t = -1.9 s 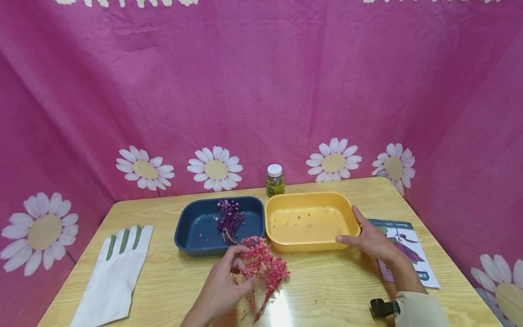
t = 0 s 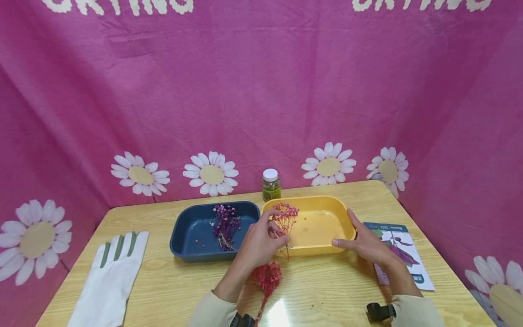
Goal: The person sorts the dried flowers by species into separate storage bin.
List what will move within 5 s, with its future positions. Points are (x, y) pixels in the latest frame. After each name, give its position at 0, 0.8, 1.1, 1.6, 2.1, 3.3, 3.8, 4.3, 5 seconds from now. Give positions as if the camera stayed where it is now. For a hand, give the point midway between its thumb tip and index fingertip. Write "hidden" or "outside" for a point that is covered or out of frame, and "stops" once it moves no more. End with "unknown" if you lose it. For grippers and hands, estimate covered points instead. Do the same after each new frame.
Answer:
pink dried flower sprig: (258, 273) (258, 273) (258, 273) (258, 273) (258, 273) (258, 273) (258, 273) (240, 271) (242, 272)
left hand: (288, 222) (291, 213) (292, 221) (291, 223) (290, 219) (274, 236) (260, 252) (244, 263) (243, 285)

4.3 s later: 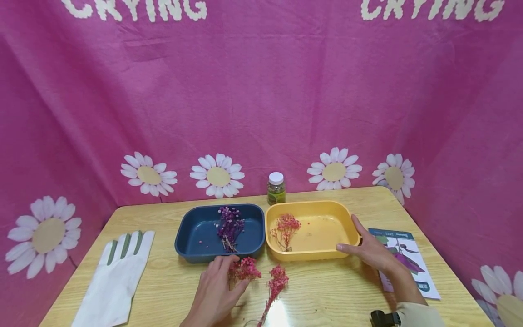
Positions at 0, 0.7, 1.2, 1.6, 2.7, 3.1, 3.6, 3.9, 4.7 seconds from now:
pink dried flower sprig: (246, 271) (247, 272) (249, 268) (255, 261) (279, 228) (286, 221) (290, 214) (293, 212) (305, 226)
left hand: (248, 265) (247, 287) (250, 287) (256, 280) (282, 244) (287, 233) (290, 225) (293, 224) (296, 230)

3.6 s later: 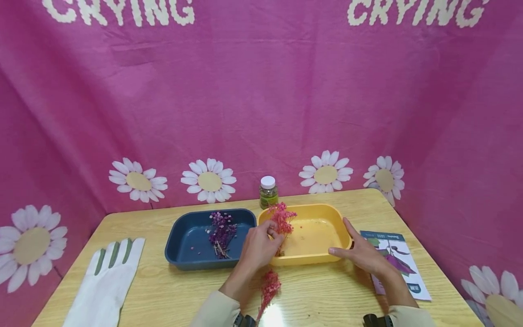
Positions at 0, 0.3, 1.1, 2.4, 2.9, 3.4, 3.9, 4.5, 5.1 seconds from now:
pink dried flower sprig: (282, 218) (285, 216) (297, 230) stops
pink dried flower sprig: (270, 286) (270, 286) (270, 286) (270, 286) (270, 286) (271, 285) (270, 288) (275, 285) (282, 270)
left hand: (282, 229) (285, 228) (288, 234) (280, 254) (271, 266) (269, 283) (266, 298) (272, 292) (282, 275)

